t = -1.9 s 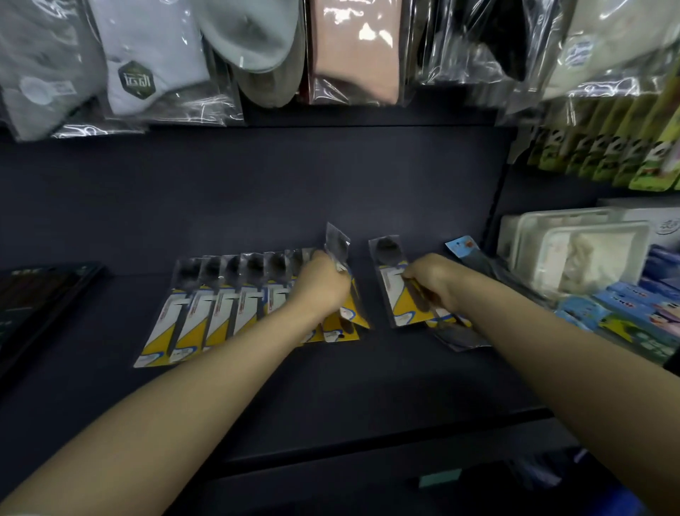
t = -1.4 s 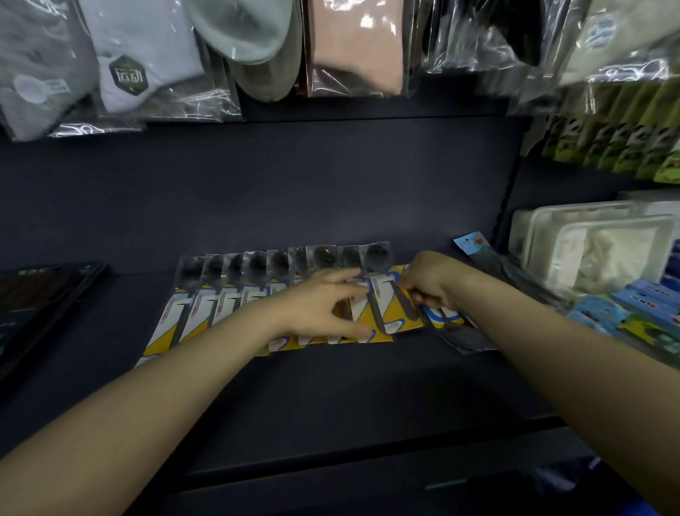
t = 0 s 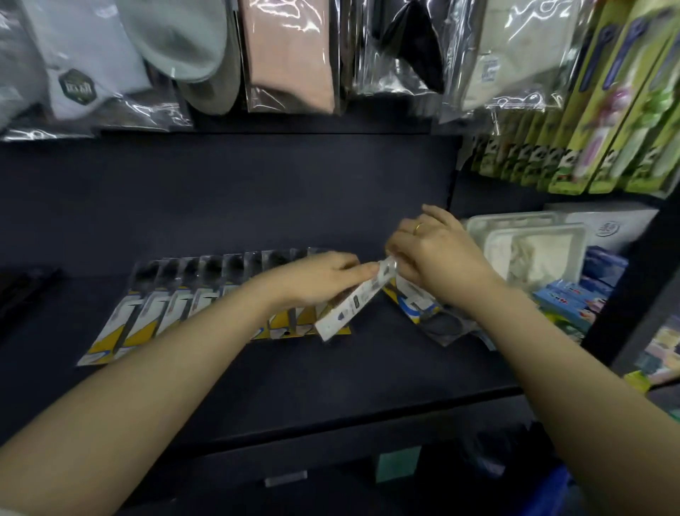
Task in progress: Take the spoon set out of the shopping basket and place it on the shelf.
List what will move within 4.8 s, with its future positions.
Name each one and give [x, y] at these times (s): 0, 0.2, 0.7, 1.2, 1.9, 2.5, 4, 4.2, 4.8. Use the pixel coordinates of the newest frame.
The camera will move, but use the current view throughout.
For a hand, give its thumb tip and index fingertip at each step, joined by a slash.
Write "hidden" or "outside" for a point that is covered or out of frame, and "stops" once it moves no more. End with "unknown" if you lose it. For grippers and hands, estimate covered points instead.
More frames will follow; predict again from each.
spoon in yellow card pack: [356, 300] [352, 299] [290, 286] [176, 325] [83, 373] [75, 379] [83, 373] stops
spoon in yellow card pack: [414, 300] [414, 300] [393, 279] [363, 273] [85, 380] [124, 370] stops
spoon in yellow card pack: hidden hidden hidden hidden [345, 305] [345, 305] [404, 295] [386, 302] [286, 321]
spoon in yellow card pack: hidden hidden hidden hidden [397, 288] [397, 288] [397, 288] [397, 288] [398, 273]
left hand: [381, 263]/[362, 287] [369, 280]/[371, 305] [296, 291]/[290, 297] [174, 319]/[179, 323] [69, 375]/[81, 347] [77, 414]/[103, 356] [412, 265]/[391, 273] [395, 281]/[394, 307] [292, 316]/[285, 325]
right hand: [399, 250]/[401, 258] [384, 244]/[377, 236] [404, 299]/[411, 285] [401, 271]/[400, 266] [143, 360]/[134, 356] [197, 375]/[166, 356] [451, 288]/[445, 285] [418, 263]/[408, 261] [427, 276]/[414, 263]

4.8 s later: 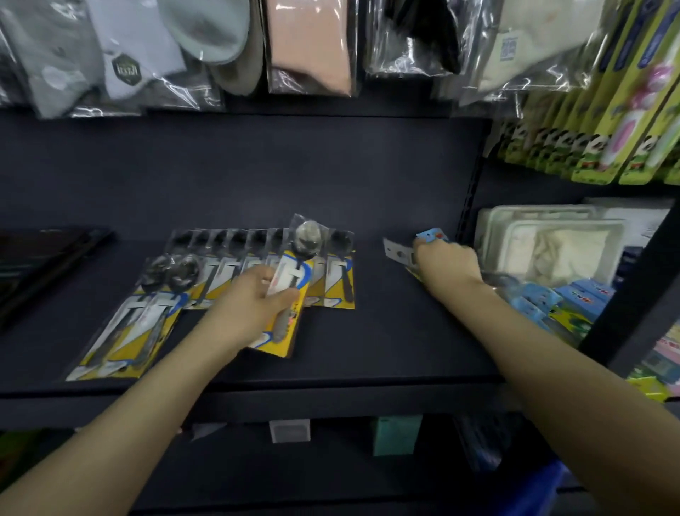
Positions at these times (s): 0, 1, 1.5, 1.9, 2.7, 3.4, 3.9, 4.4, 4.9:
spoon in yellow card pack: [289, 287] [166, 326] [172, 323] [187, 311] [187, 311] [187, 303] [189, 308] stops
spoon in yellow card pack: [409, 257] [212, 311] [206, 322] [219, 298] [219, 298] [209, 321] [203, 318] [219, 319] [228, 308]
spoon in yellow card pack: hidden [384, 286] [384, 286] [413, 274] [316, 301] [278, 311] [237, 310] [244, 306] [257, 316]
left hand: [297, 285]/[290, 292] [137, 407]/[200, 324] [158, 385]/[198, 319] [241, 346]/[270, 311] [312, 290]/[319, 310] [174, 383]/[217, 310] [166, 386]/[227, 315] [167, 376]/[219, 307] [261, 317]/[275, 274]
right hand: [437, 262]/[426, 248] [236, 315]/[220, 311] [242, 323]/[209, 316] [415, 285]/[431, 272] [336, 278]/[316, 272] [303, 274]/[303, 276] [202, 346]/[224, 303] [202, 358]/[216, 322] [368, 280]/[372, 271]

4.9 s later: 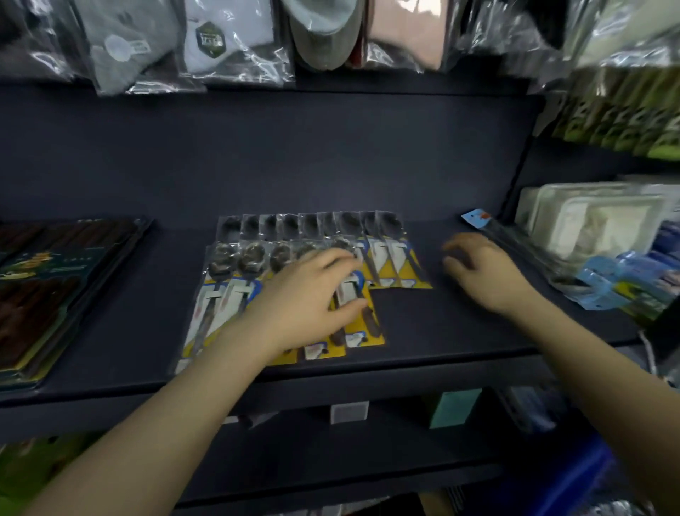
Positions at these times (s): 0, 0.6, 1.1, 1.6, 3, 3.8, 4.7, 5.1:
spoon in yellow card pack: [355, 298] [368, 287] stops
spoon in clear sleeve with blue tag: [521, 251] [492, 250] [475, 249] [445, 251] [403, 312] [398, 302] [398, 306] [419, 298]
spoon in clear sleeve with blue tag: hidden hidden [550, 241] [542, 262] [474, 259] [419, 277] [422, 314] [426, 311]
spoon in clear sleeve with blue tag: hidden hidden hidden [574, 289] [574, 289] [574, 289] [574, 289] [518, 269]
left hand: [374, 298]/[368, 255] [478, 260]/[475, 242] [458, 257]/[443, 237] [433, 262]/[428, 288] [408, 317]/[398, 289] [433, 260]/[439, 264] [419, 320]/[413, 272] [441, 322]/[427, 275]
right hand: [446, 260]/[444, 250] [516, 259]/[515, 254] [494, 240]/[479, 232] [448, 237]/[441, 213] [440, 252]/[440, 249] [413, 206]/[417, 200] [407, 231]/[417, 230] [450, 247]/[462, 252]

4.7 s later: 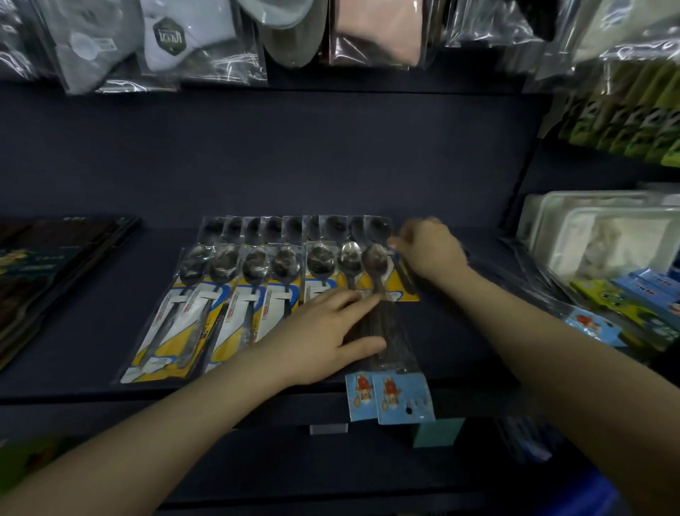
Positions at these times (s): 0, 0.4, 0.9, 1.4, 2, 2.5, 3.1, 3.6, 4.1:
spoon in clear sleeve with blue tag: [356, 325] [376, 319] stops
spoon in clear sleeve with blue tag: [390, 332] [397, 329] [396, 332] [395, 334] [395, 334] [395, 334] [411, 325] [433, 301] [433, 301]
spoon in clear sleeve with blue tag: [526, 296] [505, 287] [448, 308] [473, 311] [472, 289] [466, 297] [482, 308] [487, 324] [532, 300]
spoon in clear sleeve with blue tag: [537, 277] [537, 277] [537, 277] [547, 287] [536, 275] [469, 252] [453, 275] [449, 267] [442, 275]
left hand: [384, 339]/[386, 285] [410, 342]/[403, 288] [411, 333]/[397, 276] [437, 274]/[426, 241] [427, 221]/[427, 223] [428, 234]/[427, 234] [445, 307]/[452, 279] [490, 406]/[453, 352] [457, 328]/[439, 318]
right hand: [391, 239]/[404, 238] [439, 257]/[452, 263] [416, 256]/[420, 257] [498, 233]/[513, 232] [494, 242]/[500, 241] [432, 235]/[436, 238] [424, 247]/[433, 254] [426, 245]/[433, 250] [423, 222]/[434, 239]

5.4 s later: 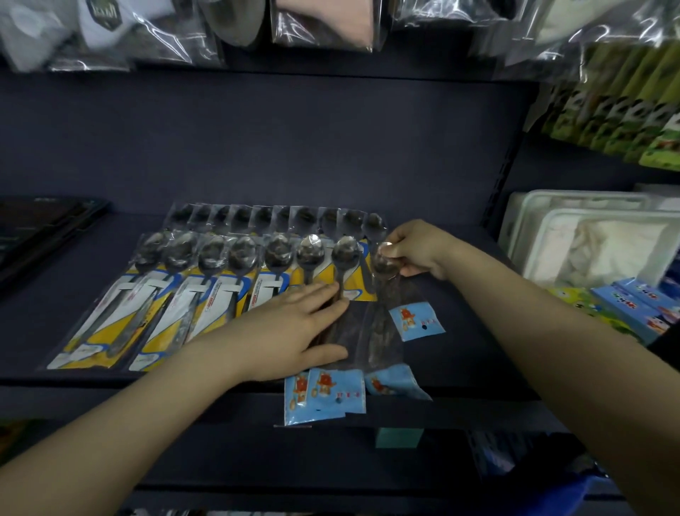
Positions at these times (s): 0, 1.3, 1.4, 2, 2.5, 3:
spoon in clear sleeve with blue tag: [342, 325] [344, 333] [344, 333] [349, 322] [355, 315] [358, 308]
spoon in clear sleeve with blue tag: [387, 319] [395, 316] [395, 316] [396, 311] stops
left hand: [348, 350]/[354, 288] [398, 296]/[398, 287] [400, 289]/[396, 276] [356, 361]/[358, 287] [307, 342]/[309, 268] [274, 358]/[288, 299]
right hand: [379, 249]/[382, 253] [383, 196]/[388, 218] [371, 211]/[373, 229] [380, 236]/[374, 237] [333, 275]/[355, 247] [334, 307]/[357, 264]

